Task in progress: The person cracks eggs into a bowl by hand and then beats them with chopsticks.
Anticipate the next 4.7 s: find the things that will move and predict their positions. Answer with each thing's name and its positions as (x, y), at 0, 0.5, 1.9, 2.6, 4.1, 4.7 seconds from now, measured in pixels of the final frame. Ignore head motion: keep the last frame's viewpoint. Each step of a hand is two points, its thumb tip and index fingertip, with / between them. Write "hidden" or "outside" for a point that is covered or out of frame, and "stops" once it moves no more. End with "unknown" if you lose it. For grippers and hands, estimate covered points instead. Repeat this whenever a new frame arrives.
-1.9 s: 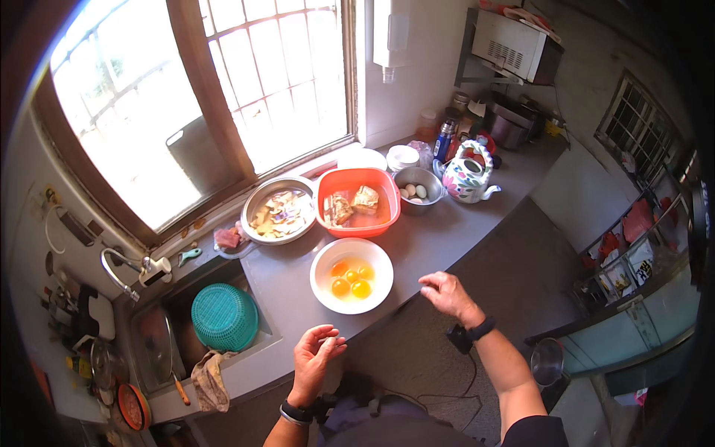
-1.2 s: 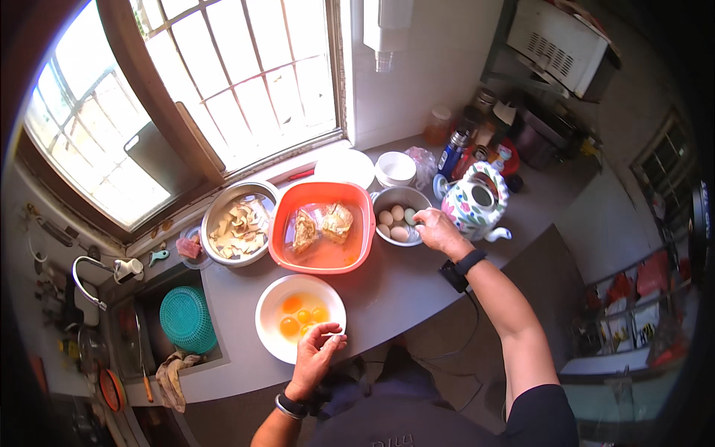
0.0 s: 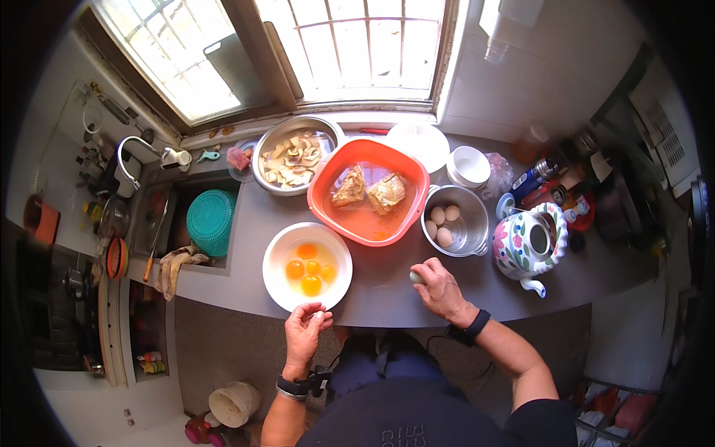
pale green egg: (416, 276) (358, 274) (304, 268) (292, 259) (213, 430) hidden
brown egg: (444, 237) (444, 237) (444, 237) (444, 237) hidden (407, 272)
left hand: (321, 312)/(320, 305) (314, 293)/(311, 280) (301, 276)/(301, 262) (291, 266)/(295, 251) (213, 434)/(213, 433) (246, 329)/(241, 318)
right hand: (418, 287)/(416, 271) (361, 275)/(358, 265) (312, 272)/(308, 262) (313, 258)/(303, 249) (427, 236)/(426, 232) (411, 280)/(411, 262)

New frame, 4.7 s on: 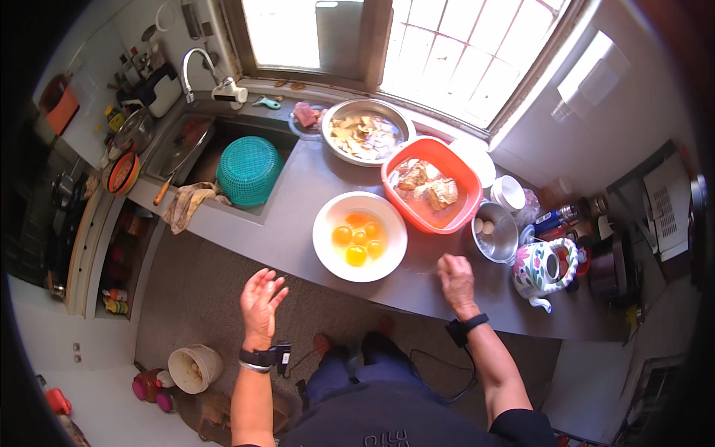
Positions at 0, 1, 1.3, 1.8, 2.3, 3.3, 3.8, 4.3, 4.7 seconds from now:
brown egg: (442, 265) (358, 230) (354, 228) (356, 221) (346, 239) hidden hidden hidden hidden
left hand: (271, 283)/(266, 271) (354, 242)/(359, 229) (346, 238)/(351, 226) (343, 230)/(342, 213) (347, 244)/(345, 228) (203, 305)/(205, 298) (338, 249)/(335, 237) (344, 255)/(342, 243) (308, 253)/(293, 240)
right hand: (440, 275)/(445, 258) (362, 237)/(352, 232) (366, 239)/(363, 220) (374, 235)/(374, 215) (358, 249)/(365, 230) (405, 235)/(408, 227) (475, 229)/(472, 221) (473, 239)/(476, 230) (477, 234)/(479, 229)

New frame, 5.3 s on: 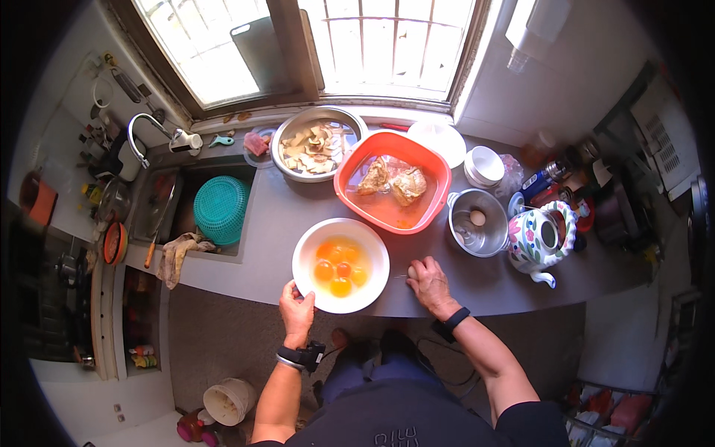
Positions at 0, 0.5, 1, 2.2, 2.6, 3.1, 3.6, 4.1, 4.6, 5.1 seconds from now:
brown egg: (412, 272) (348, 269) (332, 268) (330, 260) (264, 304) hidden hidden hidden hidden hidden
left hand: (312, 293)/(302, 281) (354, 276)/(354, 253) (343, 271)/(342, 255) (334, 259)/(333, 240) (282, 296)/(277, 278) (205, 395)/(205, 395) (257, 301)/(249, 279) (381, 287)/(375, 257) (392, 279)/(389, 253) (353, 286)/(345, 265)
right hand: (410, 281)/(414, 263) (358, 259)/(354, 264) (340, 267)/(342, 263) (349, 266)/(348, 249) (316, 285)/(315, 266) (347, 256)/(348, 243) (502, 297)/(501, 292) (523, 320)/(522, 313) (509, 269)/(509, 261) (471, 231)/(471, 222)

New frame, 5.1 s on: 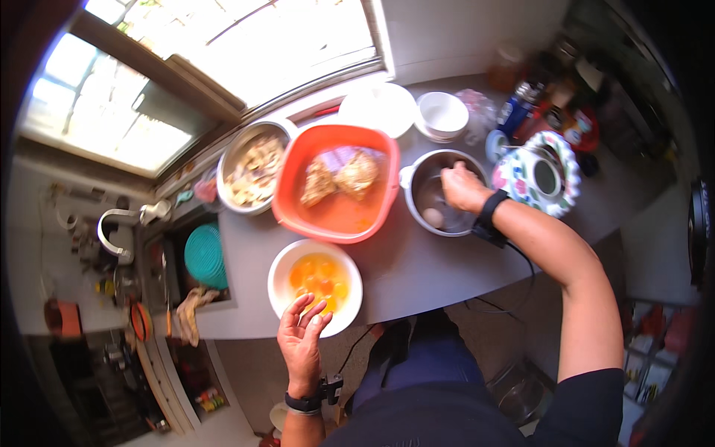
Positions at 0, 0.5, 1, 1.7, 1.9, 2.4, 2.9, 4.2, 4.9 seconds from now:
brown egg: (459, 168) (435, 216) (399, 280) (317, 297) (303, 295) (313, 286) (307, 287) (314, 288) (303, 283)
left hand: (318, 317)/(306, 297) (288, 339)/(278, 330) (294, 331)/(283, 323) (312, 310)/(301, 287) (308, 304)/(301, 285) (316, 288)/(313, 279) (313, 291)/(310, 278) (319, 290)/(318, 280) (299, 293)/(300, 281)
right hand: (453, 194)/(450, 182) (460, 190)/(458, 181) (404, 287)/(396, 269) (312, 292)/(317, 291) (300, 298)/(305, 292) (316, 288)/(315, 284) (307, 292)/(314, 287) (317, 291)/(320, 287) (322, 283)/(305, 276)

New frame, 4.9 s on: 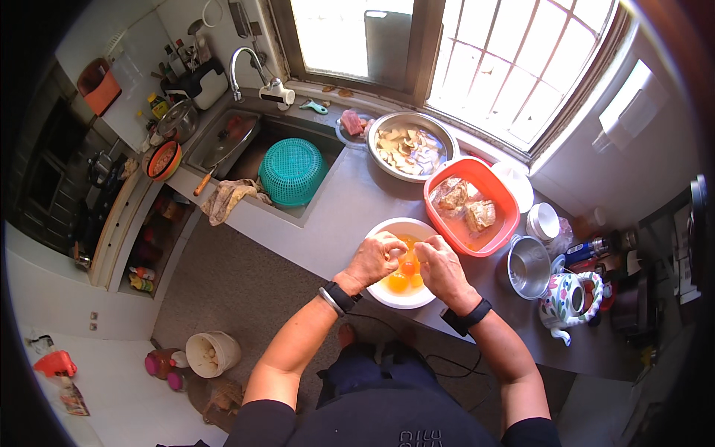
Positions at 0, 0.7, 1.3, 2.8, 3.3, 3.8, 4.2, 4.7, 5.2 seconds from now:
brown egg: (408, 253) (423, 240) (308, 286) hidden hidden hidden hidden hidden hidden
brown egg: hidden hidden hidden (508, 270) (468, 286) (431, 266) (404, 260) stops
left hand: (395, 257)/(404, 249) (404, 244)/(407, 231) (297, 291)/(297, 279) (363, 286)/(352, 264) (360, 268)/(348, 246) (414, 275)/(421, 253) (402, 268)/(406, 254) (406, 266)/(407, 254) (395, 266)/(401, 254)
right hand: (424, 263)/(419, 249) (445, 254)/(446, 236) (354, 282)/(352, 259) (509, 271)/(509, 271) (462, 299)/(470, 286) (442, 262)/(431, 262) (404, 260)/(399, 261) (401, 259)/(400, 264) (408, 263)/(405, 259)

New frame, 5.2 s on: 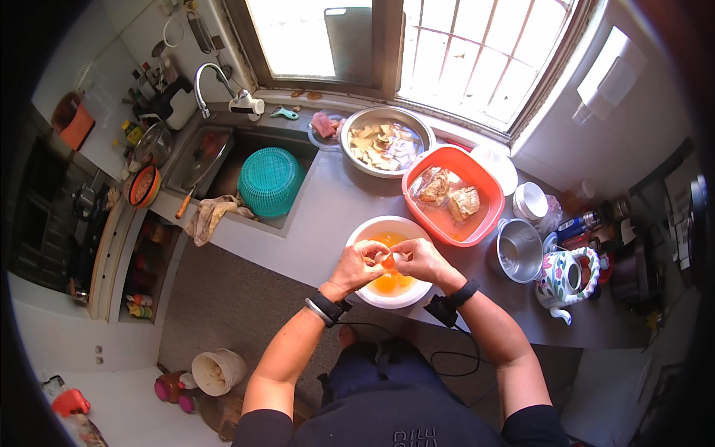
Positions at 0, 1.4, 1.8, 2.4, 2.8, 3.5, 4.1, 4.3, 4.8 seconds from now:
brown egg: (389, 258) (256, 373) (190, 398) hidden hidden hidden hidden hidden hidden
left hand: (383, 265)/(387, 252) (254, 378)/(247, 364) (189, 398)/(192, 399) (185, 301)/(177, 290) (222, 231)/(215, 215) (195, 250)/(200, 244) (124, 196)/(123, 193) (131, 186)/(130, 186) (141, 177)/(143, 179)
right hand: (395, 261)/(393, 257) (267, 374)/(259, 360) (232, 370)/(224, 354) (234, 237)/(225, 222) (239, 227)/(242, 226) (217, 215)/(218, 214) (137, 196)/(139, 192) (124, 194)/(126, 190) (137, 203)/(142, 200)

